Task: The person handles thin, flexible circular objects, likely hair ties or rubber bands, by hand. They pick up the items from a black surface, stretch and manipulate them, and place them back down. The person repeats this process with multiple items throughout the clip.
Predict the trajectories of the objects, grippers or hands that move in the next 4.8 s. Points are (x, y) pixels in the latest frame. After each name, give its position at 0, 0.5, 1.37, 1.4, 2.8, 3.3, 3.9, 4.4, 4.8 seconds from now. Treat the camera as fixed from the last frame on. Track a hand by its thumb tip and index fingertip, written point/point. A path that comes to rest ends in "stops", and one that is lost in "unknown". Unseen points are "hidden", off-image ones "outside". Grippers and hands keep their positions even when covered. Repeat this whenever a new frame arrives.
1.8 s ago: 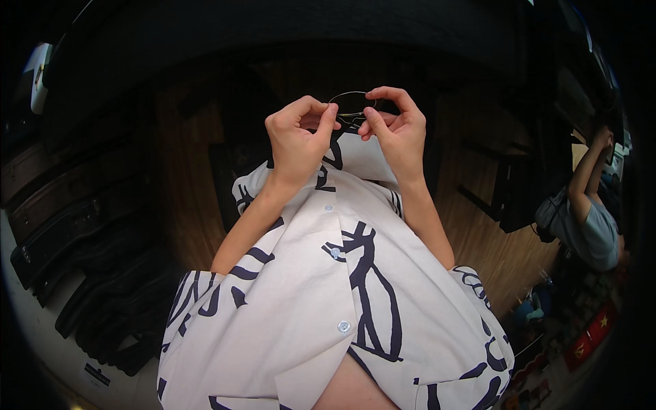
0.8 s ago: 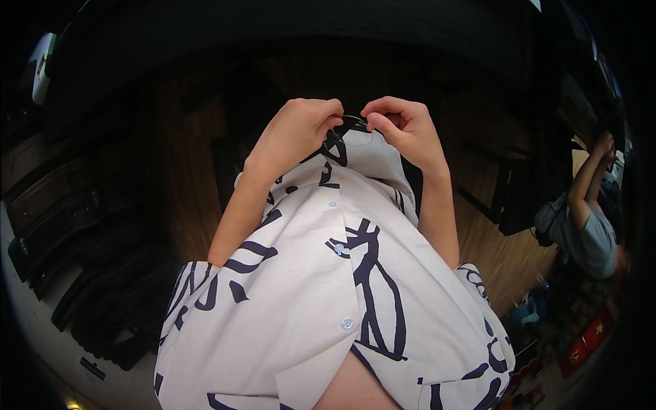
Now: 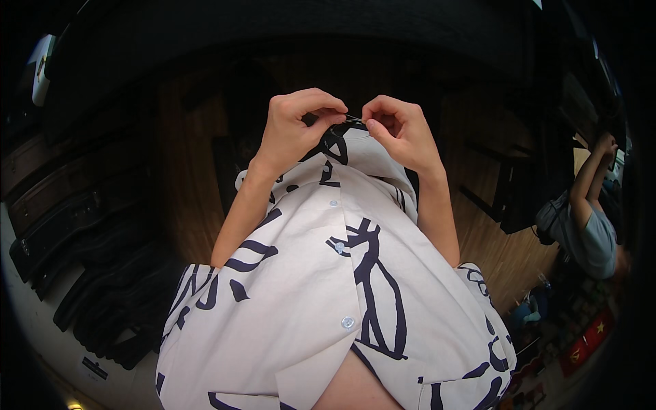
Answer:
thin silver wire coil: (351, 131) (350, 139) (360, 116) (360, 116) (354, 154) (358, 126) (358, 111) (359, 112) (347, 130)
left hand: (340, 116)/(344, 110) (348, 133)/(345, 124) (351, 120)/(349, 112) (352, 120)/(350, 113) (340, 139)/(341, 139) (332, 113)/(331, 112) (357, 124)/(352, 117) (335, 98)/(334, 97) (333, 103)/(337, 101)
right hand: (368, 124)/(365, 121) (359, 127)/(350, 121) (370, 103)/(365, 99) (370, 103)/(365, 98) (356, 138)/(347, 134) (371, 110)/(370, 111) (371, 104)/(367, 104) (365, 102)/(363, 95) (356, 113)/(353, 110)

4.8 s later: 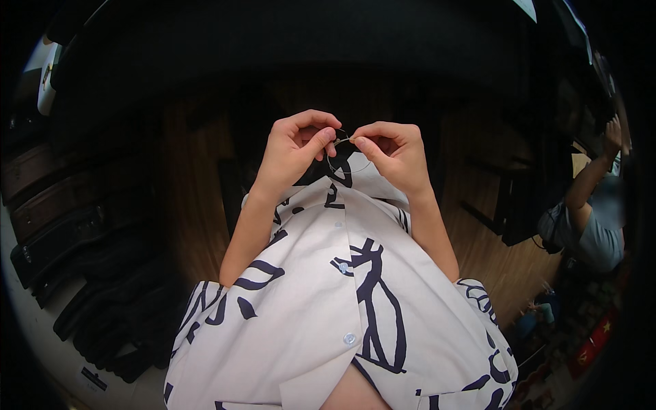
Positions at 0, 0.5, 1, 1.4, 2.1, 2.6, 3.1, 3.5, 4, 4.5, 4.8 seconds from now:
thin silver wire coil: (348, 157) (356, 148) (359, 145) (362, 141) (356, 148) (354, 150) (351, 147) (358, 153) (366, 153) (375, 164) (377, 158)
left hand: (335, 131)/(338, 129) (340, 131)/(345, 129) (345, 143)/(347, 136) (351, 146)/(350, 136) (346, 136)/(344, 126) (346, 137)/(343, 131) (343, 139)/(347, 136) (342, 138)/(350, 140) (353, 145)/(355, 147) (357, 166)/(356, 166) (355, 154)/(359, 152)
right hand: (356, 140)/(353, 137) (360, 133)/(357, 127) (369, 132)/(367, 128) (367, 129)/(366, 125) (365, 130)/(359, 131) (364, 135)/(355, 136) (364, 137)/(356, 133) (364, 137)/(361, 136) (369, 140)/(366, 137) (369, 144)/(360, 145) (368, 135)/(359, 136)

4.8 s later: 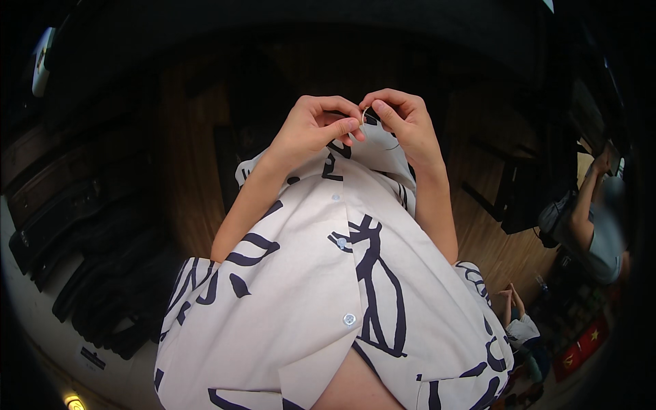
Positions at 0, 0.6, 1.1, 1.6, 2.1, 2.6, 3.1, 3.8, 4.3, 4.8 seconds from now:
thin silver wire coil: (381, 128) (367, 112) (403, 44) hidden hidden hidden hidden hidden hidden hidden
left hand: (359, 123)/(363, 121) (360, 119)/(362, 122) (389, 40)/(392, 45) outside outside outside outside outside outside outside
right hand: (373, 104)/(363, 105) (369, 96)/(362, 93) (424, 40)/(417, 34) unknown

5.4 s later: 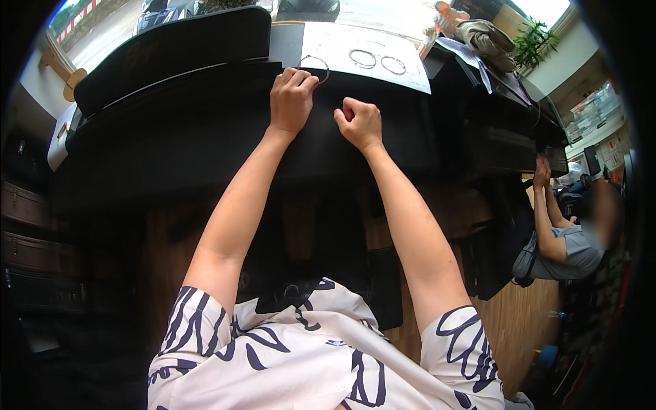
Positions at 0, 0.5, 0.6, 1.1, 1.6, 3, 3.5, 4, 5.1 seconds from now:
bronze wire coil: (314, 70) (321, 98) (325, 98) (330, 96) (343, 87) (339, 115) (346, 141) (336, 141) (327, 140)
left hand: (316, 86)/(318, 82) (312, 105)/(315, 101) (312, 104)/(315, 99) (317, 101)/(319, 92) (330, 95)/(331, 88) (329, 107)/(324, 103) (335, 132)/(336, 121) (327, 136)/(327, 125) (313, 121)/(311, 112)
right hand: (337, 112)/(350, 118) (340, 104)/(344, 92) (339, 102)/(344, 92) (342, 97)/(347, 91) (356, 86)/(357, 78) (339, 100)/(337, 97) (356, 122)/(354, 117) (323, 398)/(301, 364) (603, 270)/(570, 254)

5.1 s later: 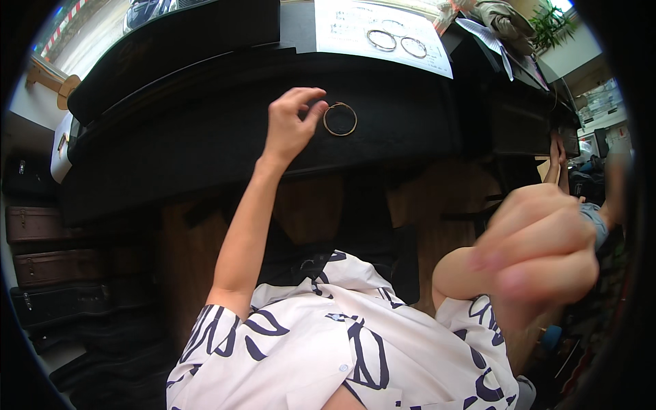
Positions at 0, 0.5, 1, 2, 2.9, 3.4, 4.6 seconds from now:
bronze wire coil: (340, 120) (340, 120) (360, 150) (392, 206) (384, 184) (314, 136) (293, 103)

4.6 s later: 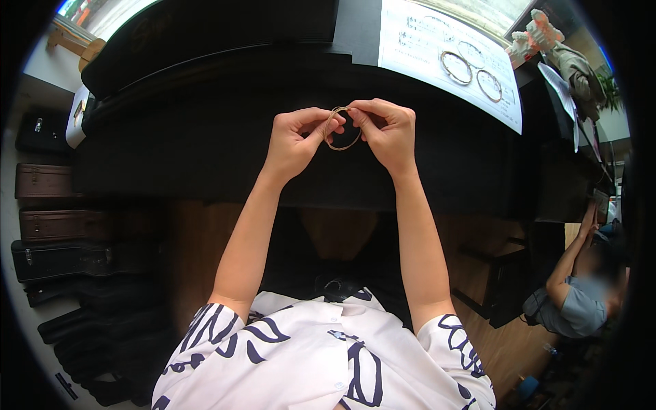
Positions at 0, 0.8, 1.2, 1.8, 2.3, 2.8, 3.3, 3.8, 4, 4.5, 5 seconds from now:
bronze wire coil: (342, 128) (351, 129) (354, 134) (349, 130) (348, 130) (349, 131) (347, 113) (350, 118) (352, 120) (351, 134) (350, 120)
left hand: (334, 118)/(343, 117) (339, 119)/(339, 113) (338, 124)/(344, 122) (337, 118)/(340, 105) (335, 116)/(338, 102) (338, 119)/(342, 103) (331, 107)/(330, 95) (333, 110)/(334, 96) (335, 112)/(337, 97) (335, 116)/(342, 111) (332, 109)/(333, 97)
right hand: (351, 109)/(350, 108) (356, 111)/(357, 109) (365, 112)/(365, 116) (372, 105)/(369, 114) (353, 124)/(352, 116) (359, 117)/(371, 112) (366, 112)/(367, 104) (371, 109)/(362, 102) (369, 112)/(360, 105) (362, 131)/(352, 118) (361, 118)/(365, 113)

